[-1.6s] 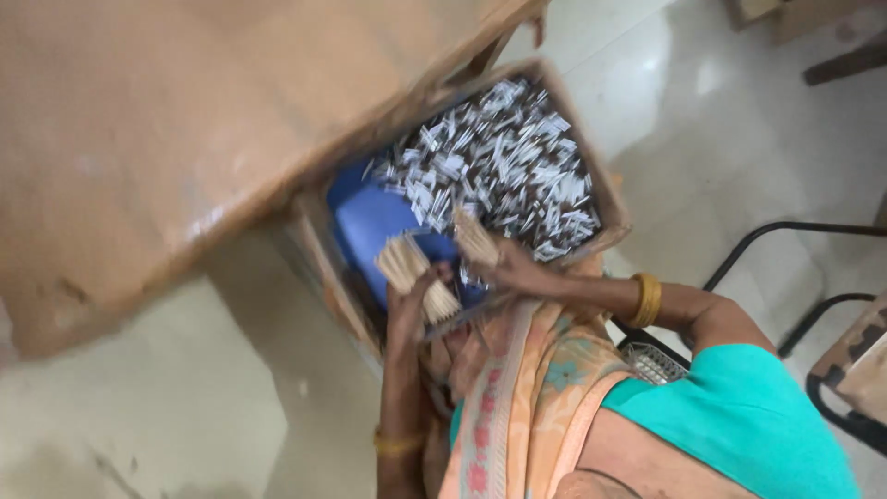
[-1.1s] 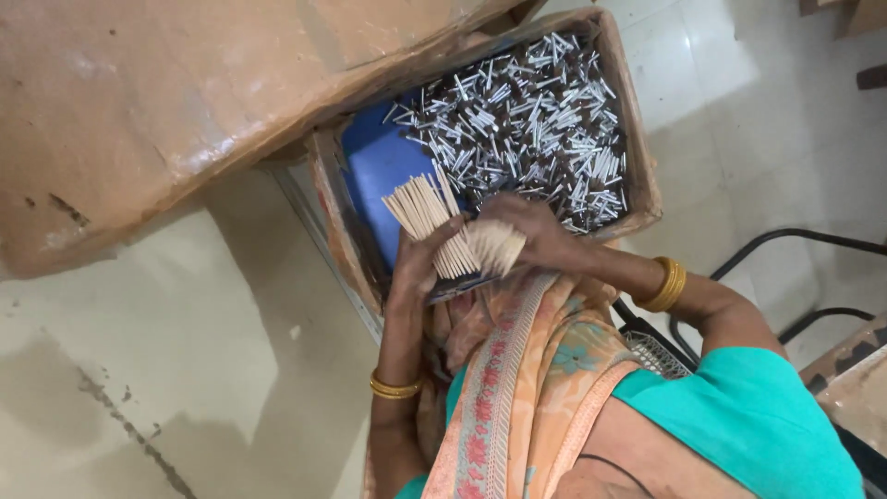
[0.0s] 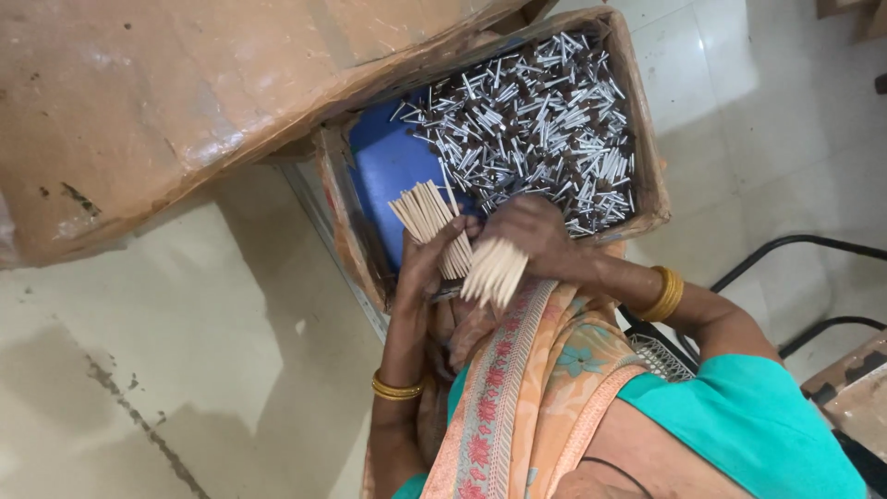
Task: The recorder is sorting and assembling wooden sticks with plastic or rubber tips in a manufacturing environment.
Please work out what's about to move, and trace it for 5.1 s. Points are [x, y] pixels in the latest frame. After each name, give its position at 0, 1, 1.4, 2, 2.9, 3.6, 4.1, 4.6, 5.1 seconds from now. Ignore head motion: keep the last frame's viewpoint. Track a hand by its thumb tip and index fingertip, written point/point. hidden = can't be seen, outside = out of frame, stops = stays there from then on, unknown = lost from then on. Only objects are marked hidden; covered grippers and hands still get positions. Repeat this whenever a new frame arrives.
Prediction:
bundle of wooden sticks: [498, 266] [497, 268] [494, 262] [492, 203] [489, 204] [490, 269] [500, 265] [479, 196] [501, 217]
left hand: [462, 223]/[457, 209] [455, 227]/[463, 216] [458, 244]/[460, 221] [468, 244]/[462, 213] [474, 245]/[469, 213] [458, 255]/[462, 210] stops
right hand: [481, 248]/[477, 229] [504, 257]/[475, 254] [501, 261]/[470, 246] [476, 228]/[474, 213] [475, 230]/[472, 208] [498, 269]/[477, 251] [504, 254]/[481, 246] [467, 229]/[462, 208] [491, 243]/[479, 217]

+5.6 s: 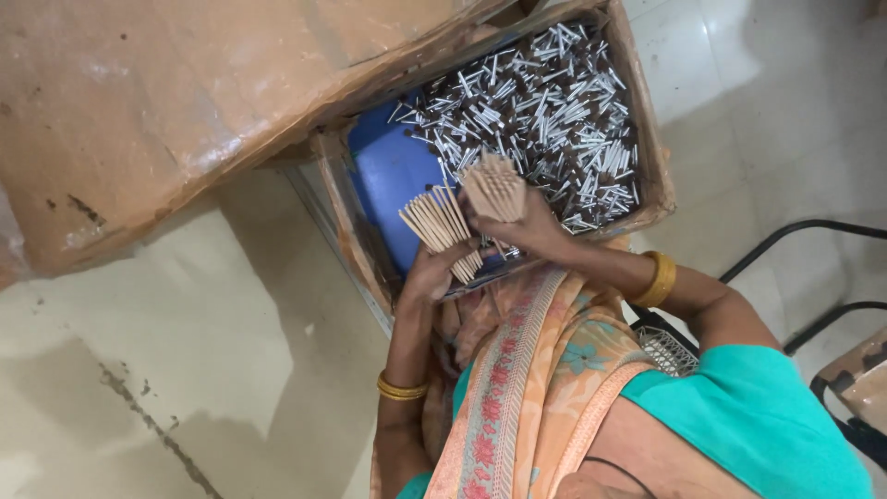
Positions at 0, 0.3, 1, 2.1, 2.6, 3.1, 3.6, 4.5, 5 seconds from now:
bundle of wooden sticks: [495, 191] [504, 183] [506, 260] [502, 189] [502, 204] [497, 269] [478, 193] [487, 272] [473, 182]
right hand: [476, 230]/[474, 203] [487, 220]/[482, 192] [493, 247]/[484, 224] [482, 225]/[475, 202] [491, 232]/[478, 202] [494, 247]/[480, 235] [466, 228]/[466, 203] [483, 256]/[472, 238] [464, 221]/[470, 180]

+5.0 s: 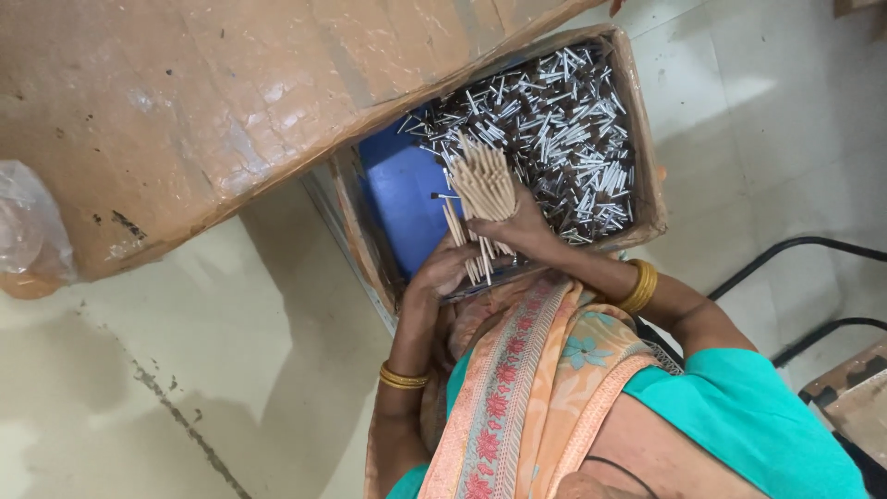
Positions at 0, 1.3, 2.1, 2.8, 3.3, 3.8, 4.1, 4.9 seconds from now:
bundle of wooden sticks: [484, 186] [484, 224] outside outside outside outside outside [723, 128]
left hand: [481, 247]/[485, 216] [479, 196]/[498, 172] [526, 462]/[540, 460] outside [532, 18]/outside outside outside [613, 99]/outside
right hand: [474, 225]/[481, 183] [481, 243]/[483, 191] outside outside [450, 38]/outside [423, 39]/outside [417, 58]/outside [651, 222]/[654, 201]

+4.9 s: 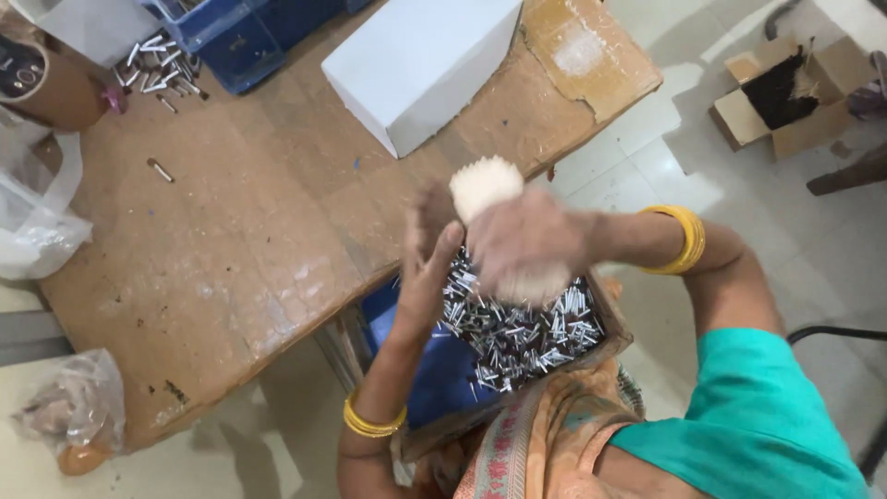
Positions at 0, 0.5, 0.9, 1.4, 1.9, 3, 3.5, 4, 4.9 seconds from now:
bundle of wooden sticks: [506, 226] [526, 91] [542, 76] [444, 18] [450, 26] hidden hidden hidden [437, 321]
white cardboard box: [423, 64] [433, 29] [345, 0] [321, 18] [341, 33] [339, 52] [426, 67] [435, 74] [377, 148]
left hand: [453, 226]/[430, 181] [416, 114]/[323, 25] [294, 66]/[312, 57] [275, 98]/[299, 78] [295, 85]/[311, 76] [287, 79]/[267, 71] [418, 159]/[378, 69] [425, 167]/[380, 77] [451, 327]/[473, 306]
right hand: [495, 289]/[487, 274] [492, 87]/[505, 73] [524, 53]/[535, 49] [410, 5]/outside outside unknown

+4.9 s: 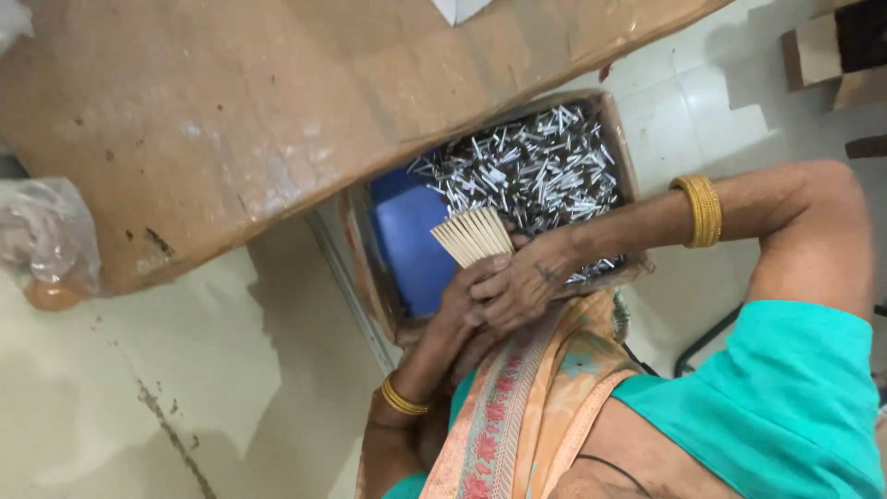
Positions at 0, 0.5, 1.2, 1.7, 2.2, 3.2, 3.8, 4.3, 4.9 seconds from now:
bundle of wooden sticks: [478, 247] [491, 280] [453, 271] [409, 261] [428, 260] [415, 250] [415, 253] stops
half bundle of wooden sticks: hidden hidden [503, 249] [402, 56] [394, 59] [377, 64] stops
left hand: [495, 258]/[520, 238] [501, 284]/[498, 264] [483, 273]/[474, 256] [433, 265]/[427, 253] [455, 267]/[451, 261] [443, 251]/[426, 239] [443, 256]/[429, 243] [443, 257]/[442, 246] [448, 260]/[448, 247]
right hand: [519, 322]/[497, 317] [494, 279]/[485, 257] [488, 253]/[483, 253] [398, 96]/[372, 39] unknown

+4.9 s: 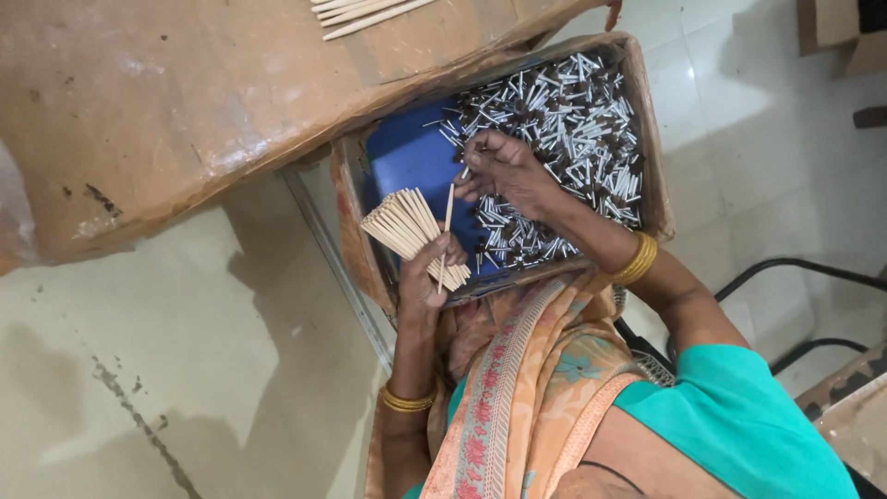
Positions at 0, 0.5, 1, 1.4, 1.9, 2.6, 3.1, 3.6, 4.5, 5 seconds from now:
bundle of wooden sticks: [412, 236] [418, 236] [403, 254] [399, 243] [437, 251] [400, 240] [406, 241] [460, 256] [404, 253] [402, 241]
metal brush tip with dark bristles: [464, 172] [473, 188] [425, 187] stops
metal brush tip with dark bristles: hidden hidden hidden hidden hidden [456, 171] [462, 187] [462, 191] [434, 190] [434, 190]
left hand: [443, 239]/[444, 226] [458, 244]/[454, 231] [433, 252]/[420, 243] [432, 245]/[431, 232] [443, 254]/[427, 236] [434, 240]/[434, 231] [440, 246]/[439, 235] [463, 246]/[446, 230] [435, 257]/[425, 252] [435, 243]/[436, 237]
right hand: [473, 158]/[466, 160] [472, 182]/[473, 183] [436, 147]/[431, 135] [448, 167]/[445, 173] [437, 184]/[448, 182] [457, 166]/[453, 166] [467, 175]/[461, 179] [459, 187]/[456, 189] [434, 161]/[431, 153] [459, 170]/[454, 174]

